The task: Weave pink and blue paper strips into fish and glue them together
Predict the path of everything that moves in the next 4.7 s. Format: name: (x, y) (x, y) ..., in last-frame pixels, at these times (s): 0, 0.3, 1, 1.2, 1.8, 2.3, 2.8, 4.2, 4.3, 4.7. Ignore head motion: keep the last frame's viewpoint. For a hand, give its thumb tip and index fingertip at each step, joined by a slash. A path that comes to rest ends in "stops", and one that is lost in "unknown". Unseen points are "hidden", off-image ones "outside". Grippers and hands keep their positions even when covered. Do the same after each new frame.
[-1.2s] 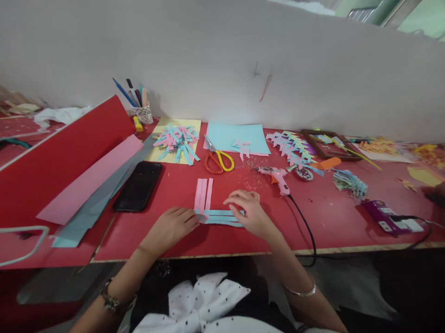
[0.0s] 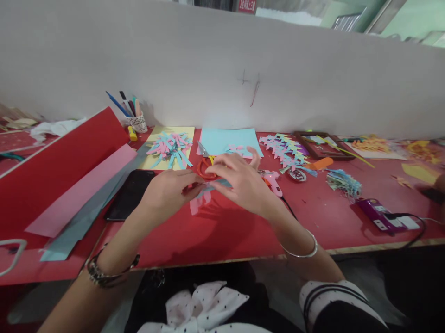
woven pink and blue paper strips: (207, 191) (202, 186) (199, 228) (195, 227) (183, 218) (197, 225) (202, 226) stops
left hand: (202, 184)/(199, 189) (192, 178)/(189, 186) (183, 222)/(180, 231) (180, 219)/(179, 227) (168, 212)/(166, 216) (181, 223)/(178, 232) (187, 226)/(180, 237) (191, 230)/(191, 222) stops
right hand: (214, 177)/(208, 177) (268, 163)/(258, 150) (207, 234)/(207, 218) (213, 225)/(213, 228) (214, 218)/(214, 223) (231, 209)/(230, 214) (214, 204)/(201, 206) (211, 199)/(197, 204) (206, 196)/(197, 193) (193, 198)/(186, 189)

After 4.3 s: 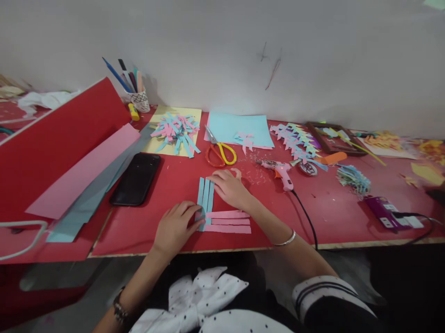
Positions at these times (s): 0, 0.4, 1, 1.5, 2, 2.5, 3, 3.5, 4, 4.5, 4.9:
pink hot glue gun: (280, 170) (280, 170) (280, 170) (280, 170) (280, 169) (250, 174) (227, 186) (226, 187) (227, 185) (231, 181) (234, 176)
right hand: (215, 185)/(205, 181) (202, 186)/(194, 177) (207, 185)/(196, 175) (205, 211)/(203, 214) (278, 179)/(283, 177) (259, 189)/(257, 176) (230, 201)/(233, 186) (233, 200)/(232, 187) (236, 196)/(233, 185) (239, 191)/(236, 180) (241, 186)/(238, 176)

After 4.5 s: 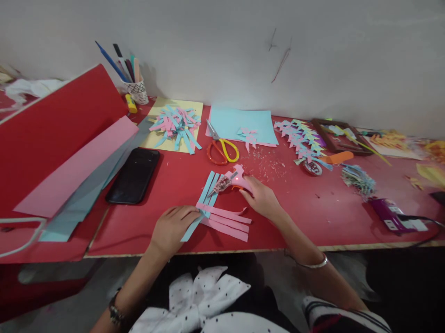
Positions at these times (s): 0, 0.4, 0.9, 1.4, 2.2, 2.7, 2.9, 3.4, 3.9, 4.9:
pink hot glue gun: (234, 179) (237, 175) (241, 170) (242, 167) (266, 163) (277, 172) stops
left hand: (194, 216)/(200, 217) (194, 217)/(200, 217) (195, 217)/(201, 217) (196, 217)/(200, 217) (199, 216)/(200, 216) (203, 207)/(205, 208) (202, 205)/(200, 201) (201, 207)/(198, 197) (204, 207)/(199, 202) (202, 212)/(203, 215)
right hand: (242, 190)/(239, 178) (244, 185)/(241, 175) (247, 179)/(245, 170) (248, 176)/(247, 167) (261, 175)/(268, 168) (251, 177)/(253, 170) (206, 204)/(205, 191) (215, 181)/(213, 182) (215, 178)/(210, 174) (222, 195)/(207, 198)

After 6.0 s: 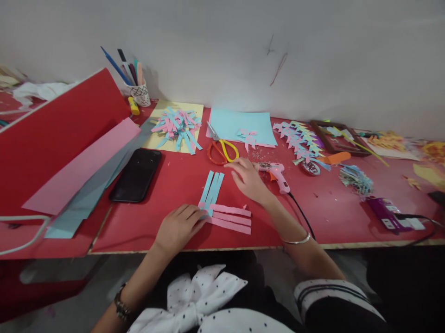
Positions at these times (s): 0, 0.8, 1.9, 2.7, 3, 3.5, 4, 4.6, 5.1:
woven pink and blue paper strips: (213, 209) (217, 210) (224, 210) (224, 212) (220, 213) (217, 215) (220, 214) (217, 216) (202, 219)
left hand: (204, 216)/(204, 216) (205, 219)/(208, 217) (218, 215)/(222, 206) (218, 202)/(218, 205) (204, 202)/(207, 206) (200, 208)/(203, 210) (202, 206)/(205, 224) (201, 211)/(208, 225) (187, 219)/(192, 233)
right hand: (234, 174)/(222, 170) (246, 201)/(249, 209) (244, 202)/(241, 204) (253, 203)/(248, 199) (225, 233)/(224, 211) (223, 228)/(220, 206) (275, 185)/(281, 175) (220, 203)/(219, 186) (201, 205)/(198, 188)

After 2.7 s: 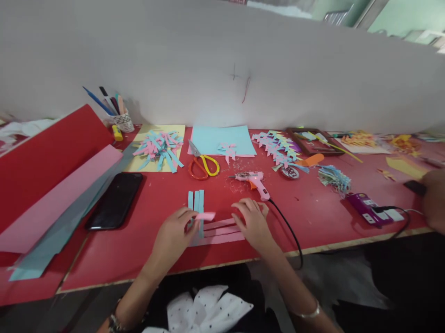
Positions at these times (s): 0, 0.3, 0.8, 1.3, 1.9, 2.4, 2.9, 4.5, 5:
woven pink and blue paper strips: (204, 227) (200, 228) (197, 231) (199, 230) (196, 231) (178, 237) (165, 231) (137, 223) (179, 221)
left hand: (195, 217)/(197, 220) (182, 219)/(188, 222) (177, 225)/(184, 227) (179, 224)/(186, 242) (178, 228)/(188, 243) (161, 239)/(170, 254) (145, 247)/(161, 247) (120, 240)/(141, 241) (168, 228)/(178, 235)
right hand: (234, 214)/(229, 210) (206, 250)/(206, 225) (203, 243)/(201, 221) (253, 193)/(258, 182) (200, 218)/(199, 201) (177, 222)/(173, 205) (167, 216)/(161, 192) (198, 132)/(187, 125) (197, 211)/(197, 217)

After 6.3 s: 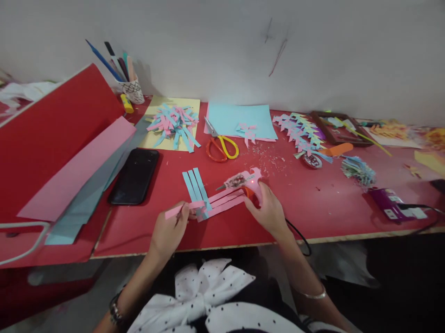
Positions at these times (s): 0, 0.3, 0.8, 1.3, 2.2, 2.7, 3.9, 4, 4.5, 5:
pink hot glue gun: (248, 181) (238, 188) (235, 189) (238, 188) (259, 181) (270, 177) (292, 176) stops
left hand: (188, 203)/(195, 214) (189, 202)/(194, 214) (189, 200)/(194, 212) (191, 200)/(194, 212) (191, 199)/(194, 213) (190, 200)/(193, 214) (200, 215)/(205, 213) (200, 215)/(205, 213) (198, 214)/(205, 209) (197, 215)/(206, 208)
right hand: (248, 196)/(254, 182) (237, 201)/(245, 189) (237, 199)/(241, 189) (244, 197)/(243, 188) (264, 192)/(264, 183) (275, 188)/(274, 180) (229, 188)/(224, 187) (231, 187)/(225, 186) (230, 186)/(227, 189) (223, 199)/(216, 194)

